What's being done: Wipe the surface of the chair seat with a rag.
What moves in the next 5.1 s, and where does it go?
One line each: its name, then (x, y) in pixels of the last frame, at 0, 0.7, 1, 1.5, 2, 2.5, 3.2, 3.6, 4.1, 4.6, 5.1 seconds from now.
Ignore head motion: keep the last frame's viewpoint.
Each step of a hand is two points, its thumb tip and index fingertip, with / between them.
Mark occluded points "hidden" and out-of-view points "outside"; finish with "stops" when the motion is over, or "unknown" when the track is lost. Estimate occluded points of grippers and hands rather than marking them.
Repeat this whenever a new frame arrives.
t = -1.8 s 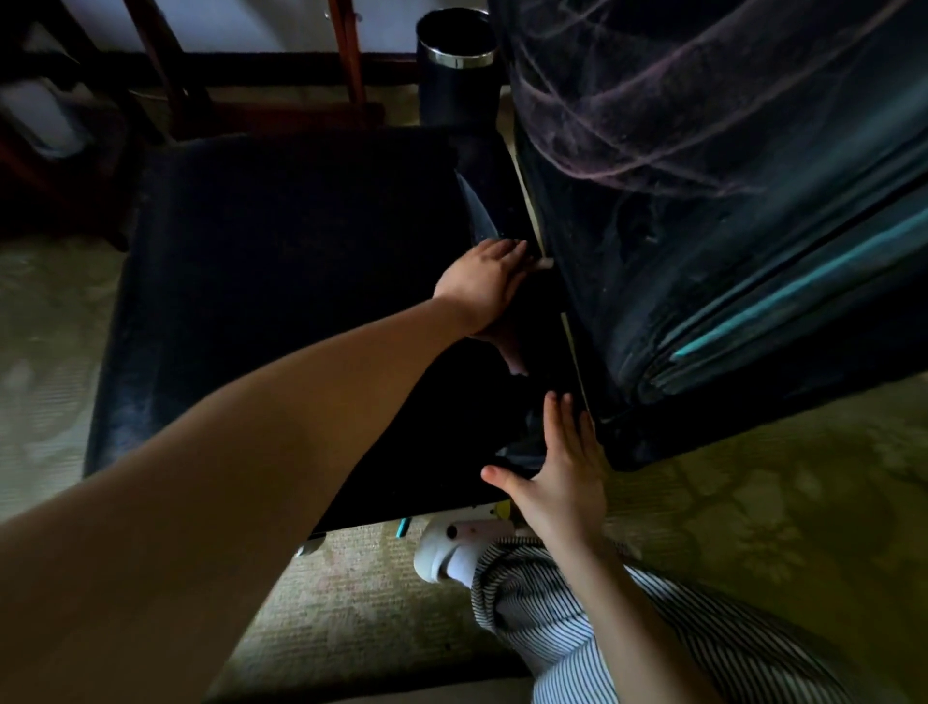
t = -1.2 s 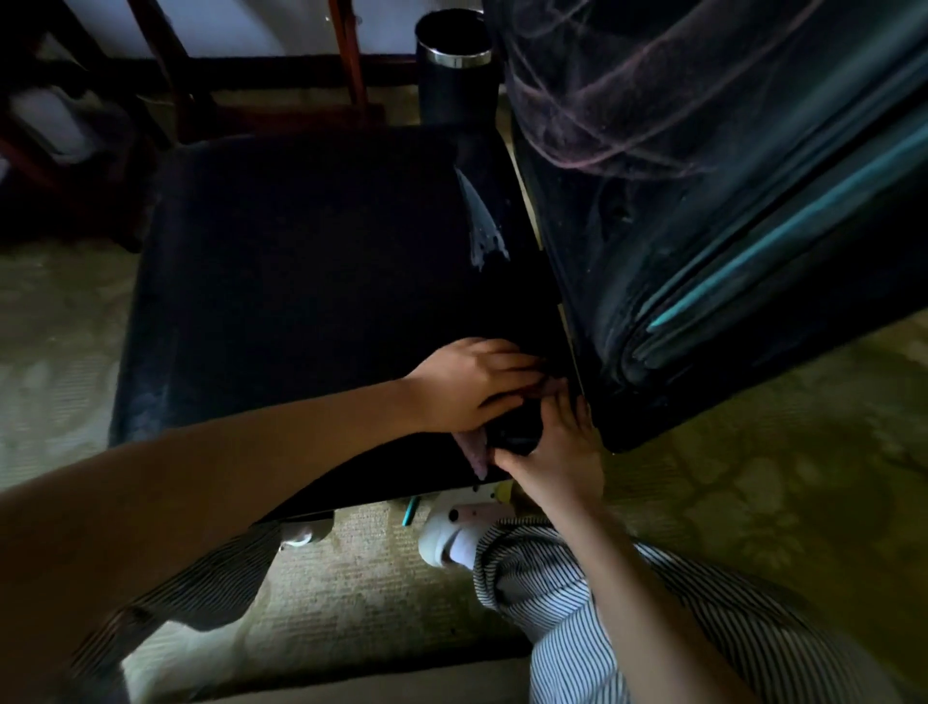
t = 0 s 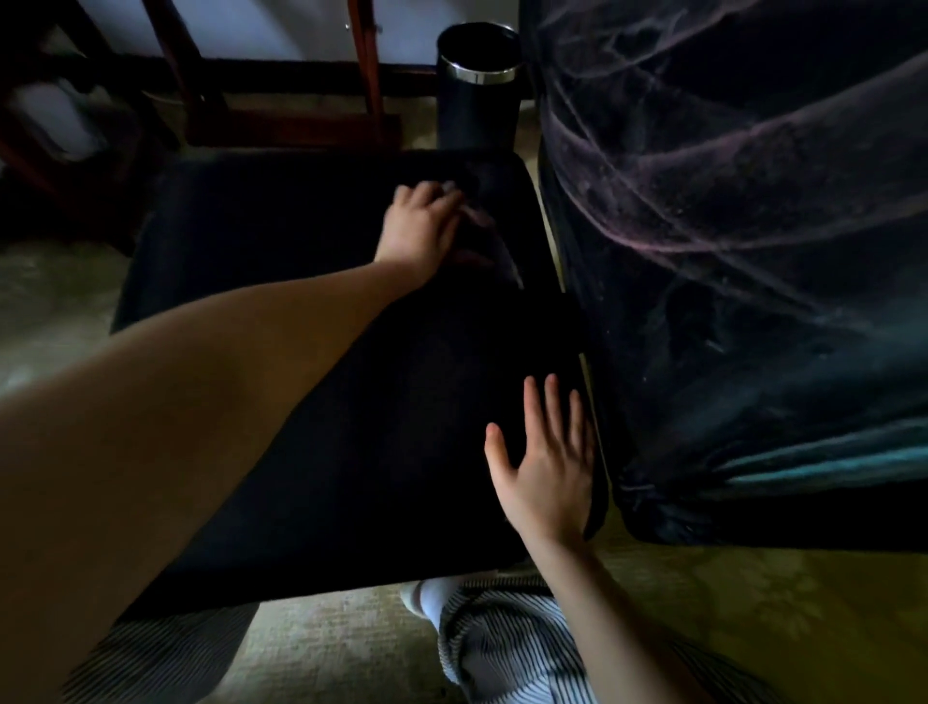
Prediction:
small pinkish-brown rag: (467, 232) (533, 292) (549, 357) (488, 189) (537, 262) (536, 376) (459, 510) (570, 444) (503, 553) (520, 555) (573, 417)
left hand: (459, 214)/(456, 195) (532, 260)/(534, 249) (545, 360)/(555, 351) (485, 194)/(470, 172) (529, 250)/(533, 226) (510, 398)/(522, 369) (431, 524)/(458, 480) (568, 444)/(574, 406) (486, 555)/(511, 531) (487, 590)/(538, 543) (558, 432)/(576, 401)
right hand: (495, 422)/(531, 383) (497, 420)/(534, 380) (499, 423)/(546, 390) (498, 421)/(540, 385) (494, 421)/(535, 384) (502, 431)/(536, 387) (549, 542)/(572, 458) (550, 540)/(594, 465) (561, 542)/(610, 485) (566, 542)/(602, 492) (574, 554)/(599, 496)

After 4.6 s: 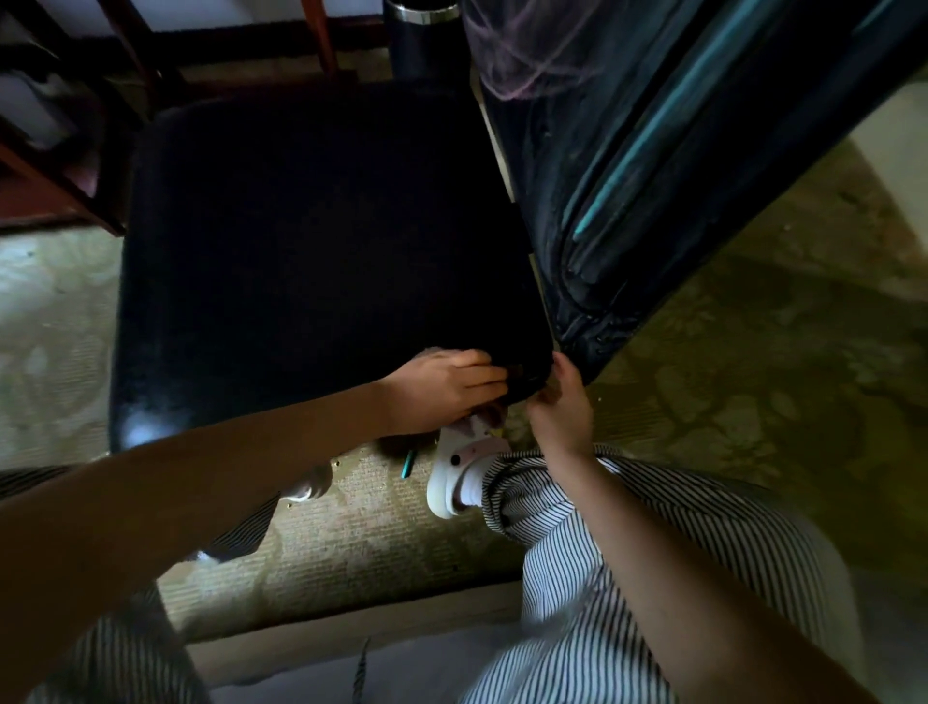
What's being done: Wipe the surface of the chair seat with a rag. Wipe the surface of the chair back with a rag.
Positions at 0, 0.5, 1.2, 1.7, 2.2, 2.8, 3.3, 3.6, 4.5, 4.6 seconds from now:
small pinkish-brown rag: (486, 404) (518, 288) (476, 422) (358, 401) (515, 407) (405, 413) (455, 386) (388, 387) (519, 233) (509, 218)
black leather chair: (508, 225) (508, 225) (508, 225) (508, 225) (508, 225) (508, 225) (508, 225) (508, 225) (508, 177) (505, 178)
left hand: (463, 435)/(499, 391) (506, 301)/(520, 276) (461, 419)/(481, 406) (366, 423)/(350, 395) (531, 431)/(524, 400) (411, 424)/(388, 404) (453, 417)/(454, 378) (375, 408)/(380, 364) (489, 114)/(515, 140) (503, 75)/(537, 124)
right hand: (521, 388)/(549, 349) (528, 397)/(548, 353) (548, 426)/(547, 368) (521, 442)/(530, 375) (530, 448)/(533, 394) (494, 436)/(518, 385) (495, 432)/(517, 375) (455, 433)/(455, 382) outside unknown

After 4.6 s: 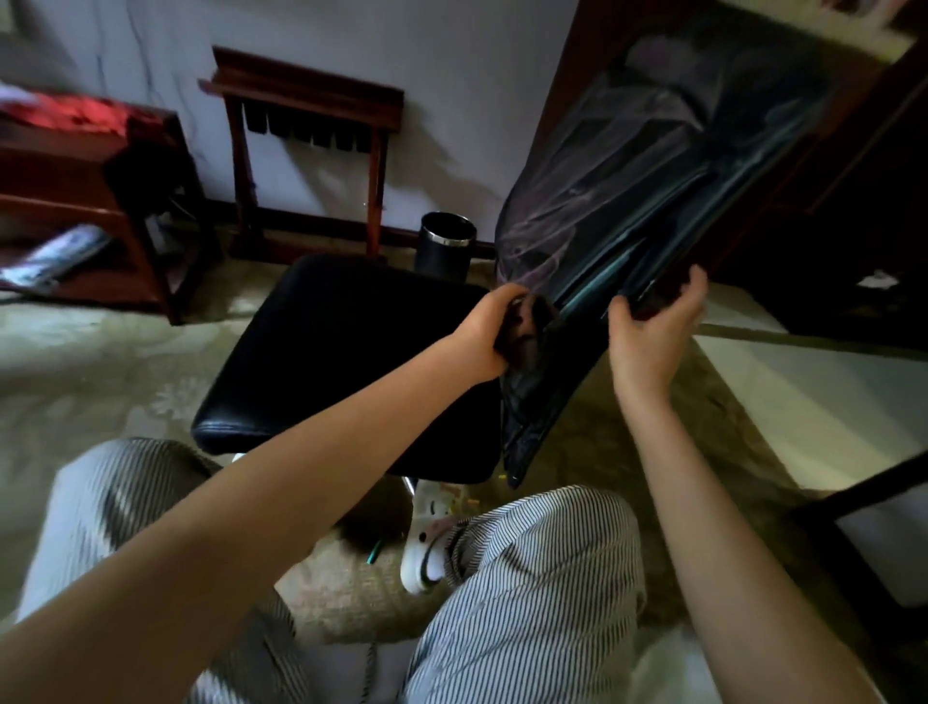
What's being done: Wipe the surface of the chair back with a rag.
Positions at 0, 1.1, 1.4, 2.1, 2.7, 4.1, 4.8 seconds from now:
small pinkish-brown rag: (525, 331) (687, 131) (676, 156) (565, 272) (565, 218) (552, 281) (454, 389)
black leather chair: (500, 334) (499, 324) (515, 320) (512, 321) (504, 317) (487, 331) (487, 331)
left hand: (528, 296)/(536, 308) (675, 149)/(679, 113) (667, 168)/(668, 150) (553, 287)/(559, 257) (556, 226)/(571, 180) (546, 277)/(580, 246) (451, 376)/(484, 366)
right hand: (617, 297)/(684, 265) (641, 221)/(728, 167) (640, 244)/(711, 180) (642, 244)/(715, 185) (596, 293)/(660, 240) (560, 315)/(625, 255) (560, 320)/(627, 259)

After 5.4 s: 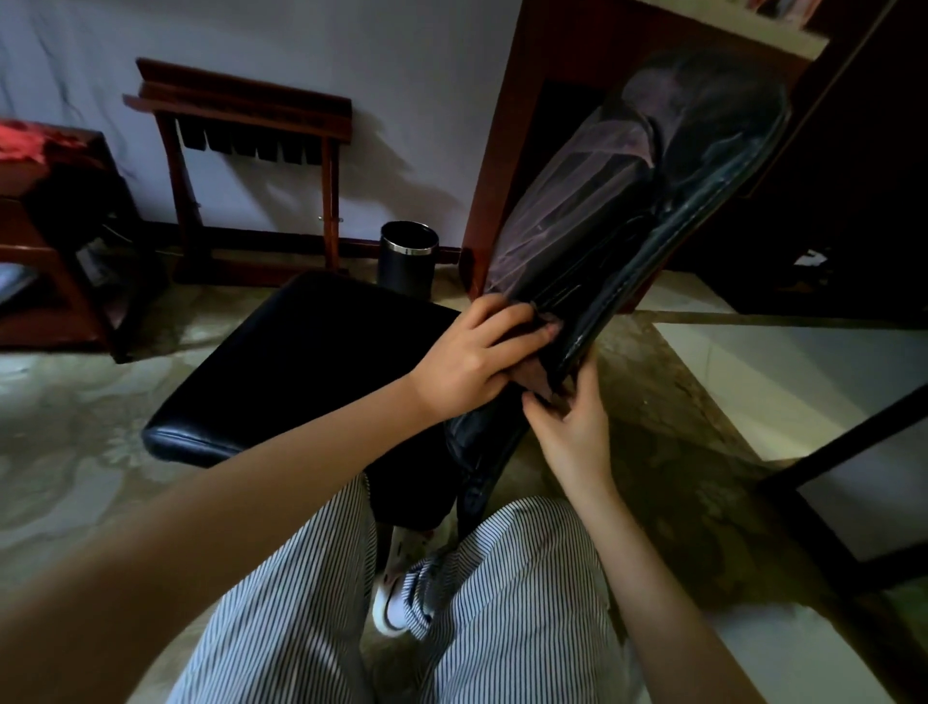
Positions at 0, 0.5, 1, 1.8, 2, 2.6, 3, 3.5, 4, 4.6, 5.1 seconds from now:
small pinkish-brown rag: (534, 363) (488, 438) (479, 378) (458, 462) (447, 471) (486, 434) (466, 470) (445, 426) (586, 230) (535, 289) (468, 401)
black leather chair: (471, 348) (470, 350) (469, 353) (469, 347) (465, 348) (458, 352) (451, 360) (449, 361) (457, 354) (456, 328) (465, 323)
left hand: (525, 348)/(552, 322) (478, 428)/(503, 403) (466, 376)/(501, 351) (447, 452)/(477, 437) (434, 461)/(465, 440) (480, 428)/(497, 409) (465, 461)/(482, 444) (432, 434)/(450, 398) (575, 249)/(584, 217) (533, 295)/(539, 283) (460, 386)/(470, 388)
right hand: (521, 389)/(571, 330) (528, 392)/(581, 333) (506, 411)/(565, 356) (522, 406)/(565, 365) (521, 407)/(562, 369) (512, 417)/(554, 377) (514, 415)/(557, 376) (512, 439)/(575, 364) (632, 298)/(583, 230) (629, 245)/(600, 240) (642, 245)/(613, 243)

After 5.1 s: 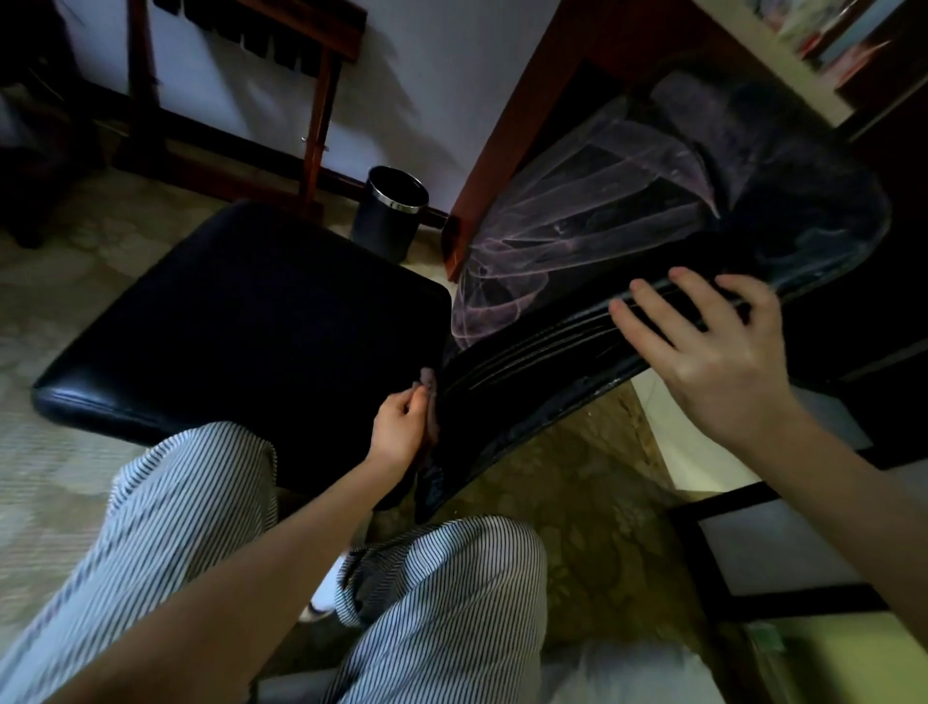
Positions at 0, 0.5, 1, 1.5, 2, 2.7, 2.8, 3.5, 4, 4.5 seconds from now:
small pinkish-brown rag: (428, 404) (639, 266) (671, 242) (669, 170) (690, 257) (579, 238) (567, 253) (604, 214) (544, 273) (596, 256)
black leather chair: (450, 334) (490, 327) (512, 302) (531, 288) (526, 296) (519, 298) (513, 299) (515, 285) (491, 299) (480, 302)
left hand: (423, 387)/(432, 388) (656, 257)/(654, 238) (679, 240)/(693, 220) (671, 164)/(675, 156) (700, 252)/(713, 242) (578, 233)/(577, 230) (568, 248)/(565, 251) (608, 206)/(607, 203) (566, 278)/(547, 281) (599, 258)/(597, 241)
right hand: (666, 303)/(635, 291) (717, 305)/(687, 270) (713, 281)/(689, 280) (707, 287)/(684, 280) (708, 283)/(691, 277) (702, 284)/(681, 275) (704, 283)/(680, 274) (710, 276)/(686, 270) (698, 308)/(662, 263) (662, 344)/(622, 284)

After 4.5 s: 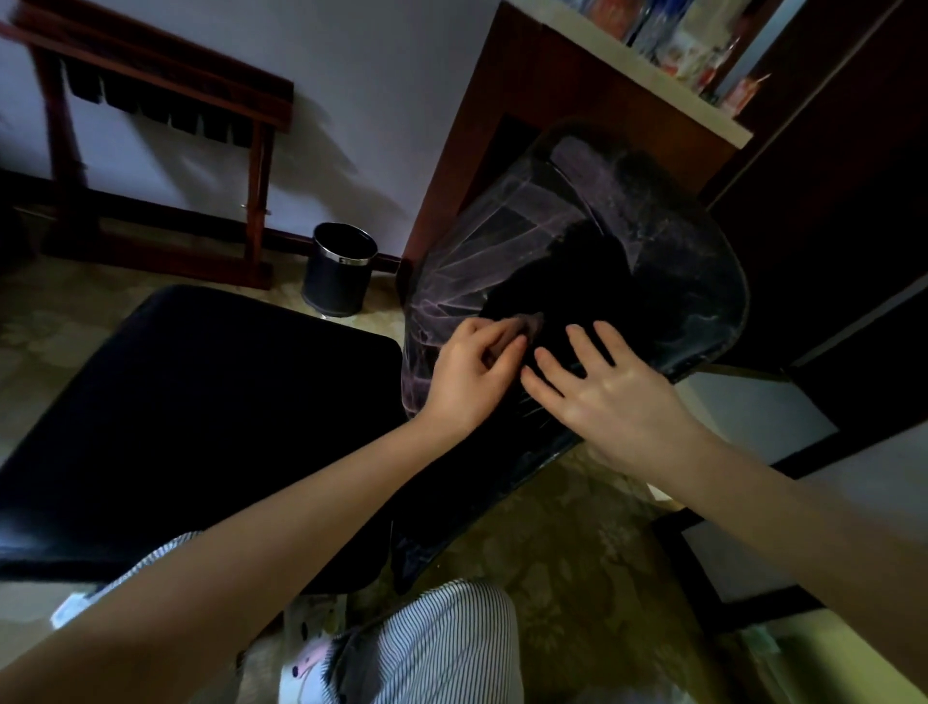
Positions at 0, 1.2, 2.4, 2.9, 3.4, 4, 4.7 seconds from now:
small pinkish-brown rag: (518, 334) (496, 355) (426, 409) (473, 324) (419, 370) (461, 375) (416, 360)
black leather chair: (413, 392) (412, 383) (400, 385) (392, 370) (387, 366) (378, 373) (380, 365)
left hand: (520, 338)/(517, 318) (493, 356)/(497, 340) (421, 409)/(423, 396) (467, 329)/(467, 315) (414, 373)/(417, 366) (456, 384)/(460, 364) (410, 359)/(414, 357)
right hand: (591, 411)/(545, 360) (582, 387)/(543, 356) (539, 428)/(482, 383) (527, 442)/(479, 401) (538, 440)/(478, 400) (529, 441)/(482, 401) (525, 427)/(479, 397)

